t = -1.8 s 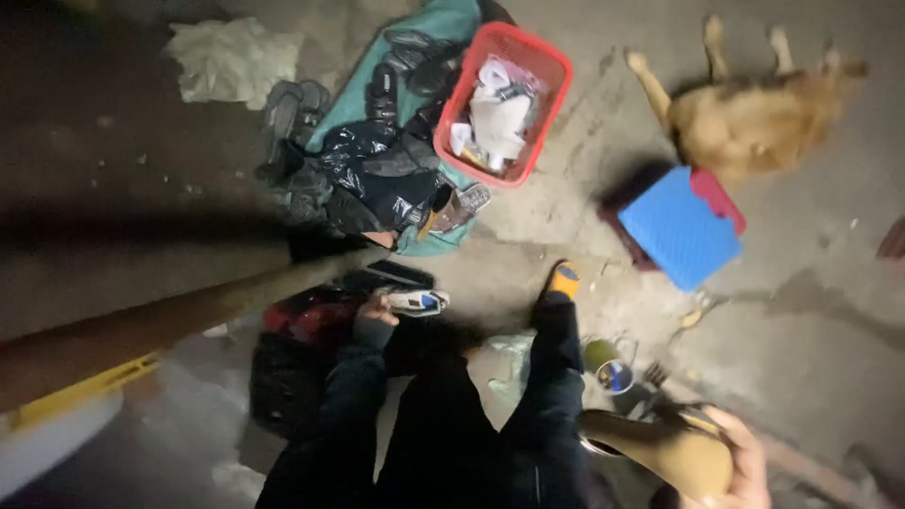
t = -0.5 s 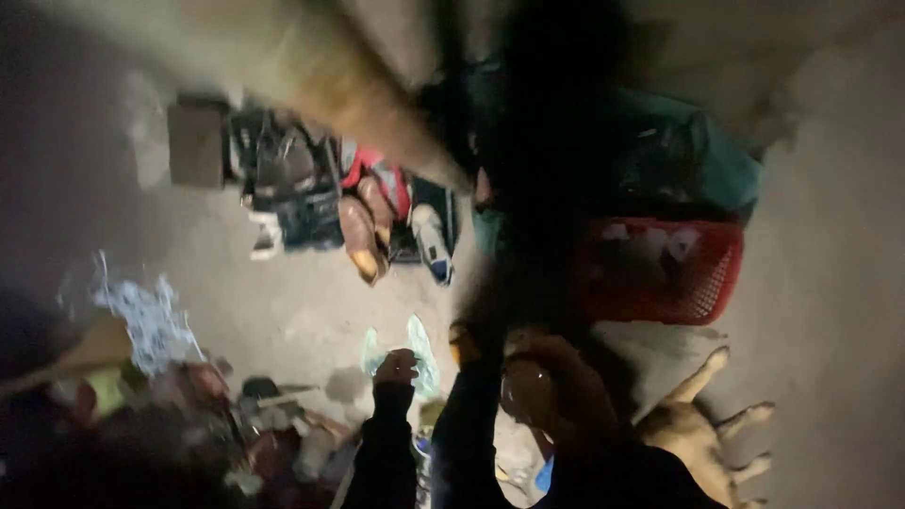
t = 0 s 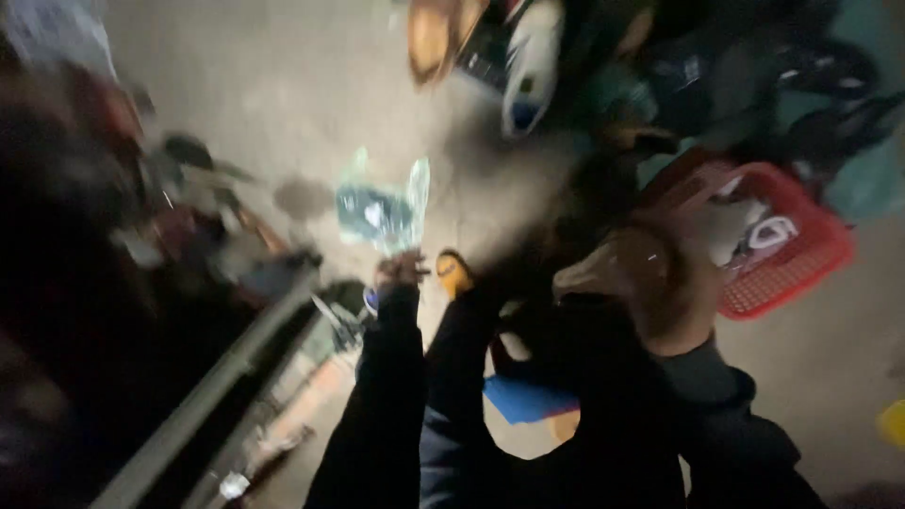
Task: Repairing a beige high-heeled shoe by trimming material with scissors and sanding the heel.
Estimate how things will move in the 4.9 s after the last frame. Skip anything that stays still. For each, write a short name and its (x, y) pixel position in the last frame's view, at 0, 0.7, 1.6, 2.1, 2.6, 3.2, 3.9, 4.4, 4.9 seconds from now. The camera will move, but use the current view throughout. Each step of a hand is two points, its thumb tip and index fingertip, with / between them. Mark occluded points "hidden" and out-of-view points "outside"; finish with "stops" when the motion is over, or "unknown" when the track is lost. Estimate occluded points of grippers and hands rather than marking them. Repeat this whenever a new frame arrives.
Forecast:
beige high-heeled shoe: (617, 269) (489, 266) (503, 460) (518, 469) (521, 457) (523, 461) (522, 453) stops
thin blue-tipped pen refill: hidden (407, 237) (459, 508) outside outside (484, 500) (478, 500) outside (473, 496)
small grey square rubber heel piece: hidden (476, 238) (475, 440) (490, 445) (498, 435) (500, 439) (502, 431) stops
left hand: (401, 263)/(409, 260) (407, 247)/(412, 235) outside outside outside/(485, 501) (492, 499)/(493, 493) (484, 503)/(486, 491) outside/(478, 496) outside/(477, 493)
right hand: (628, 251)/(639, 215) (492, 268)/(497, 223) (504, 490)/(491, 414) (518, 507)/(507, 416) (524, 492)/(517, 407) outside/(522, 410) (534, 502)/(522, 402) (536, 500)/(524, 397) (526, 483)/(519, 400)

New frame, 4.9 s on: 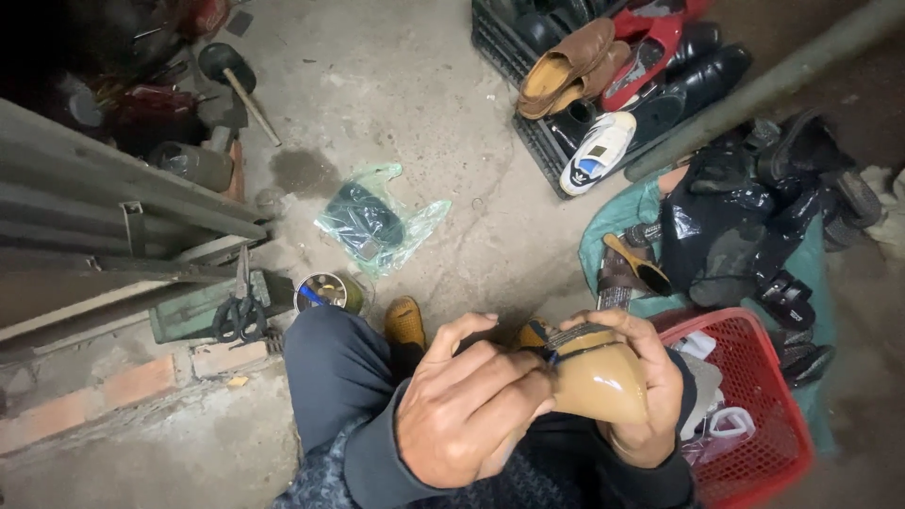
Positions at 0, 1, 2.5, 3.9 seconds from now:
beige high-heeled shoe: (594, 379) (558, 390) (558, 392) (576, 376)
thin blue-tipped pen refill: (546, 376) (479, 426) (542, 383) (490, 414)
small grey square rubber heel piece: (577, 334) (554, 342) (547, 343) (577, 327)
left hand: (553, 400)/(548, 382) (508, 424)/(512, 401) (539, 408)/(548, 394) (492, 394)/(505, 354)
right hand: (615, 409)/(594, 318) (541, 394)/(584, 311) (534, 393)/(588, 320) (599, 390)/(623, 293)

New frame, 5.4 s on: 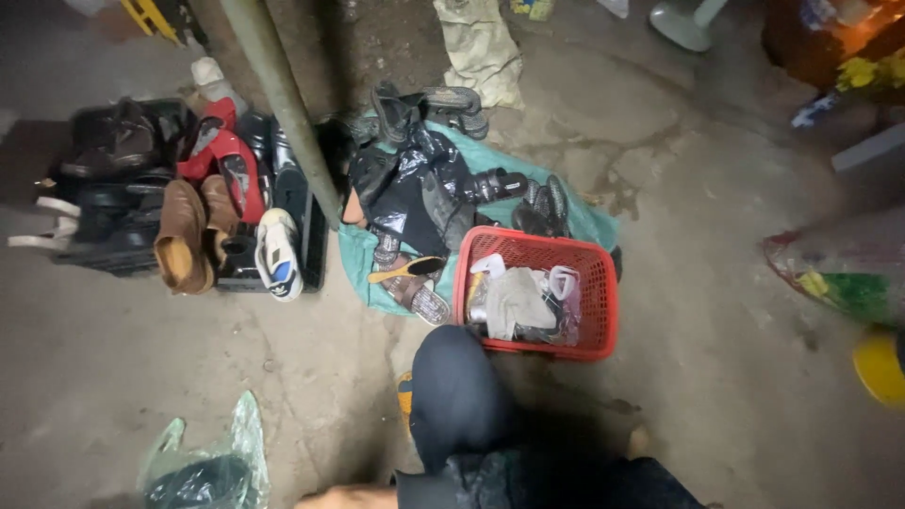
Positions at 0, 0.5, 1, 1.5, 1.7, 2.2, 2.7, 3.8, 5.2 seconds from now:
beige high-heeled shoe: hidden hidden outside outside outside (311, 354) (342, 344) (369, 350) (378, 311)
small grey square rubber heel piece: hidden hidden hidden hidden hidden (311, 460) (323, 458) (332, 459) (335, 428)

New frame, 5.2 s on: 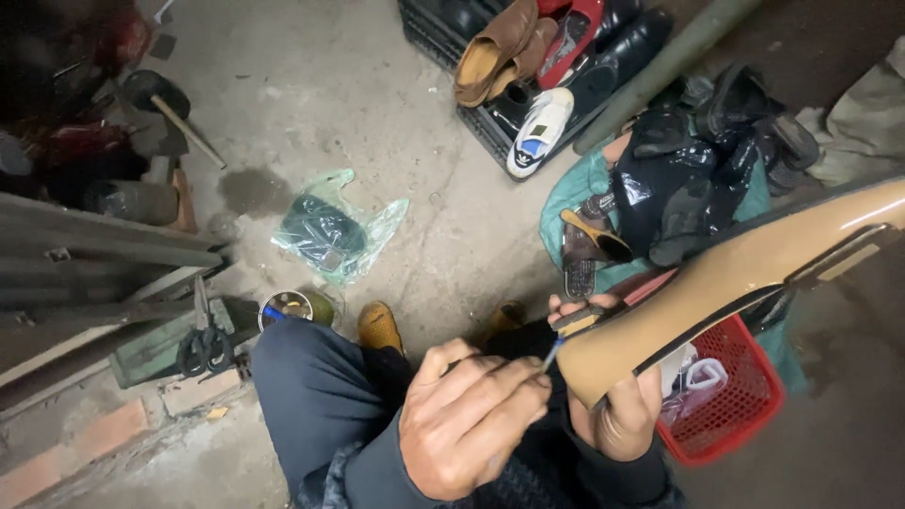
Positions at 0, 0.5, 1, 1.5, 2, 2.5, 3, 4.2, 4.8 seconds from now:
beige high-heeled shoe: (728, 280) (714, 268) (680, 236) (666, 233) (617, 200) (454, 247) (333, 189) (411, 268) (411, 268)
thin blue-tipped pen refill: (546, 365) (565, 335) (537, 303) (509, 310) hidden hidden hidden (373, 205) (188, 391)
small grey square rubber heel piece: (571, 318) (570, 307) (550, 287) (540, 286) (502, 276) (473, 269) (451, 263) (539, 220) (514, 262)
left hand: (543, 407)/(546, 390) (550, 380)/(563, 360) (526, 343)/(534, 331) (505, 338)/(506, 337) (423, 322)/(438, 318) (449, 287)/(444, 286) (346, 222)/(351, 247) (365, 184)/(389, 199) (194, 412)/(202, 393)
right hand: (605, 351)/(602, 299) (600, 347)/(595, 293) (583, 317)/(572, 272) (569, 311)/(568, 271) (540, 286)/(534, 263) (466, 306)/(464, 281) (512, 239)/(458, 249) (578, 206)/(550, 208) (528, 248)/(521, 246)

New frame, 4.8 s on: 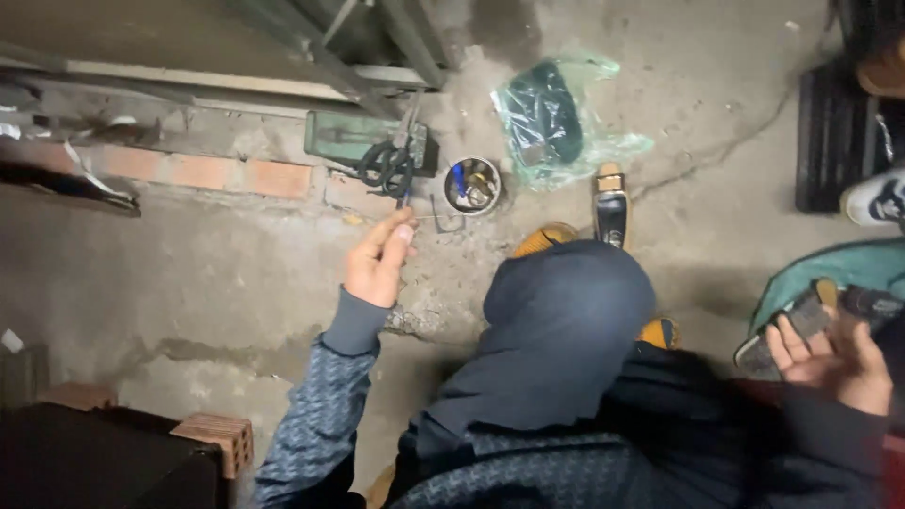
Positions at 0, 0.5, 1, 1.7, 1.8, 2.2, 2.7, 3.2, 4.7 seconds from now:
thin blue-tipped pen refill: (404, 205) (435, 186) (464, 179) (462, 174) (460, 178) (458, 173) (452, 178) (395, 202) hidden
small grey square rubber heel piece: (806, 317) (777, 298) (801, 357) (784, 364) (778, 361) (771, 355) (784, 353) hidden (877, 274)
left hand: (403, 231)/(410, 214) (427, 192)/(430, 195) (455, 184)/(456, 183) (454, 185)/(455, 181) (454, 186)/(452, 181) (457, 189)/(448, 185) (456, 184)/(442, 184) (369, 199)/(370, 196) (451, 147)/(449, 150)
right hand: (860, 323)/(829, 305) (832, 301)/(797, 282) (857, 366)/(816, 333) (840, 375)/(803, 345) (833, 371)/(797, 344) (823, 363)/(789, 337) (838, 360)/(805, 329) (801, 364)/(789, 332) outside

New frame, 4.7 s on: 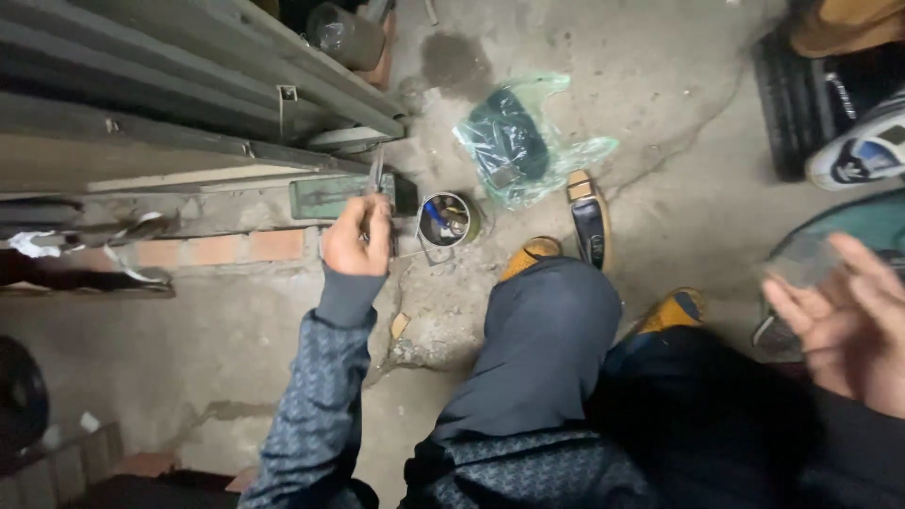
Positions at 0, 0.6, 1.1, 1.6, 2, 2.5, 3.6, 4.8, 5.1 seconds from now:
small grey square rubber heel piece: (802, 257) (768, 236) (739, 242) (703, 295) (729, 371) (791, 398) (764, 392) (725, 372) (721, 371)
black-handled scissors: (376, 181) (369, 202) (363, 199) (374, 284) (510, 353) (550, 381) (582, 403) (615, 399) (615, 393)
left hand: (378, 212)/(381, 213) (377, 223)/(361, 203) (373, 225)/(354, 218) (381, 312)/(389, 312) (532, 389)/(529, 371) (572, 450)/(587, 396) (590, 436)/(606, 389) (615, 434)/(621, 368) (609, 425)/(616, 365)
right hand: (851, 286)/(833, 241) (863, 245)/(795, 219) (772, 266)/(767, 220) (712, 316)/(723, 279) (732, 382)/(739, 325) (789, 404)/(789, 365) (761, 415)/(774, 358) (760, 394)/(747, 361) (785, 395)/(748, 355)

